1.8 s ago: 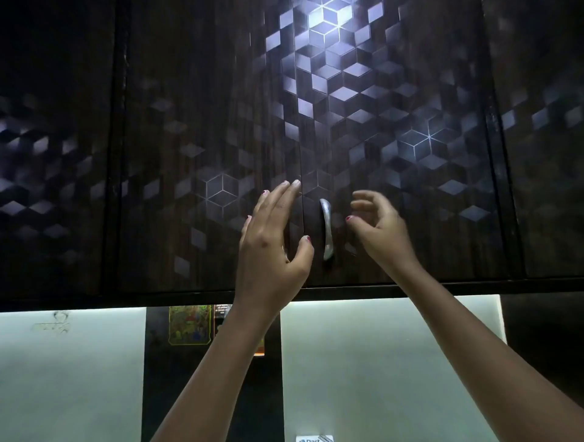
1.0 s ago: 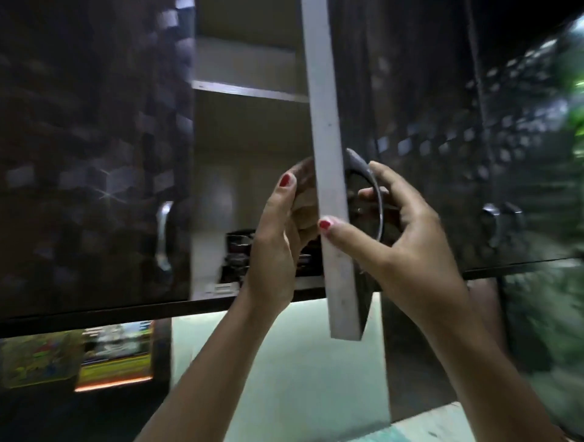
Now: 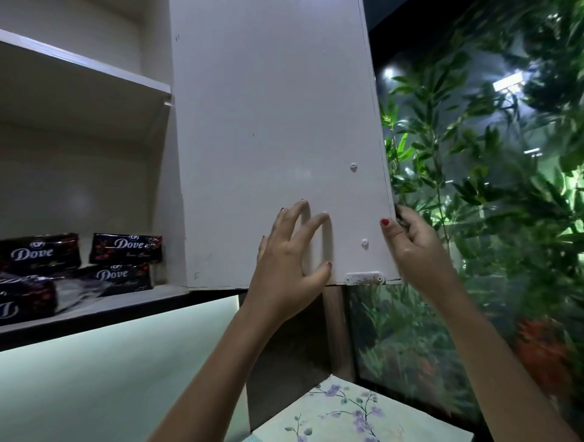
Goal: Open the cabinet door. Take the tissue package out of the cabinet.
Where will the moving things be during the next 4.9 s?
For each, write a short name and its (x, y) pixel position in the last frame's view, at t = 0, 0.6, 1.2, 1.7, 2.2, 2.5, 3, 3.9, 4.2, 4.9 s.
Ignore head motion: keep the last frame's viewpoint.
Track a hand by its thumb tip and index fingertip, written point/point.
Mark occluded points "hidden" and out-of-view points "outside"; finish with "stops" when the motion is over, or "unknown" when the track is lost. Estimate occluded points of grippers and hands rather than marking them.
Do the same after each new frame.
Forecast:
dark patterned cabinet door: (278, 139) (233, 164) (233, 164) hidden hidden hidden hidden hidden hidden hidden
clear and black Dove tissue package: (36, 299) (36, 299) (36, 299) (36, 299) (36, 299) (36, 299) (36, 299) outside outside outside
left hand: (329, 260)/(328, 210) outside unknown
right hand: (376, 223)/(375, 206) outside outside unknown

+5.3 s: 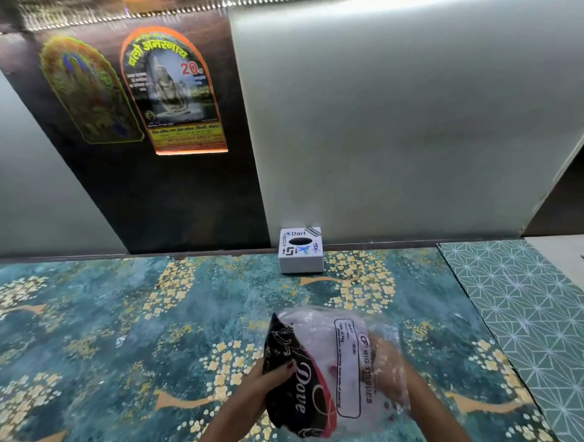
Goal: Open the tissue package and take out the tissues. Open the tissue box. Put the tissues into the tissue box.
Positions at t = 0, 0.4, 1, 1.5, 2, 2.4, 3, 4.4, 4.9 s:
clear and black Dove tissue package: (330, 372) (276, 359) (299, 380) stops
stack of white tissues: (330, 369) (363, 300) (317, 314) (317, 325) (317, 325) (317, 325) (317, 325) (317, 345) (239, 317)
white Dart tissue box: (300, 250) (300, 250) (300, 250) (304, 254) (322, 302) (294, 337) (271, 316) (192, 330) (192, 330)
square box lid with four black feet: hidden hidden hidden hidden (353, 309) (325, 339) (374, 322) (421, 370) (421, 370)
left hand: (307, 390)/(301, 366) (270, 355)/(270, 357) (295, 287)/(287, 271) (307, 270)/(305, 256) (314, 357)/(320, 312) (317, 359)/(305, 314) (245, 333)/(280, 316) (321, 347)/(313, 347) (246, 335)/(248, 327)
right hand: (347, 366)/(346, 359) (395, 321)/(401, 316) (345, 317)/(364, 313) (401, 339)/(398, 332) (339, 311)/(331, 285) (319, 347)/(324, 286) (397, 317)/(357, 311) (340, 353)/(356, 330) (291, 307)/(286, 311)

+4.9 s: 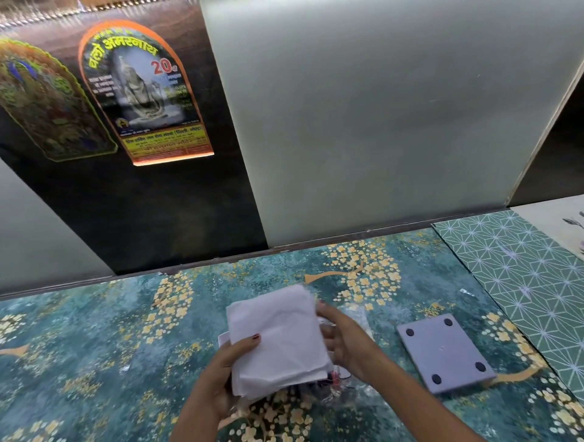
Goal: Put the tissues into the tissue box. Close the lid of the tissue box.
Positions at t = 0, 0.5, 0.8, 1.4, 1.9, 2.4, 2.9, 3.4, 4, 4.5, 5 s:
stack of white tissues: (278, 340) (250, 349) (252, 351) (248, 357) (278, 369) (278, 369) hidden hidden hidden hidden hidden
white Dart tissue box: (224, 341) (224, 341) (224, 341) (224, 341) (259, 361) (287, 366) (292, 393) (294, 397) (295, 385) (298, 389) (301, 392)
square box lid with four black feet: (445, 354) (445, 354) (445, 354) (445, 354) (444, 352) (454, 301) (302, 356) stops
left hand: (267, 348)/(265, 338) (242, 358)/(220, 337) (256, 365)/(252, 328) (253, 378)/(250, 345) (224, 368)/(221, 360) (256, 375)/(250, 366) (275, 384)/(272, 369) (273, 385)/(278, 372) (278, 371)/(267, 355) (277, 373)/(269, 350) (271, 379)/(255, 341)
right hand: (309, 311)/(303, 316) (280, 335)/(281, 316) (267, 361)/(261, 325) (268, 362)/(266, 341) (408, 339)/(414, 321) (421, 310)/(464, 288) (280, 383)/(301, 326) (273, 382)/(307, 329) (277, 373)/(304, 369) (274, 374)/(314, 317) (271, 380)/(313, 318)

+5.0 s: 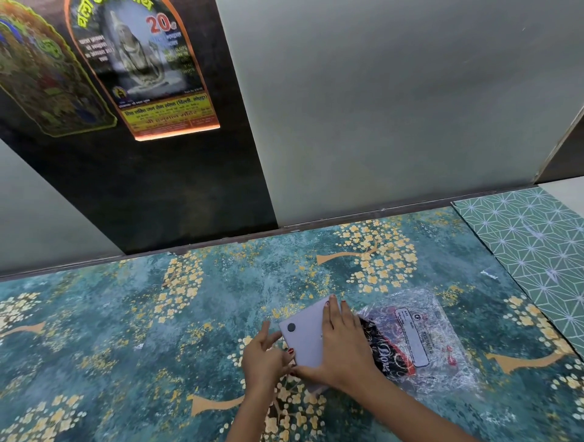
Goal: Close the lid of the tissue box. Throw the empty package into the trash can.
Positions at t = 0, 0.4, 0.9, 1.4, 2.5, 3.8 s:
clear and black Dove tissue package: (415, 343) (415, 343) (415, 343) (415, 343) (415, 343) outside
white Dart tissue box: (315, 374) (324, 356) (296, 311) (313, 269) (317, 227) (317, 227)
left hand: (285, 361)/(268, 323) (307, 345)/(302, 337) unknown
right hand: (286, 365)/(327, 301) (320, 325)/(336, 315) (314, 304)/(303, 268) (321, 264)/(332, 266) (323, 267)/(315, 245) outside

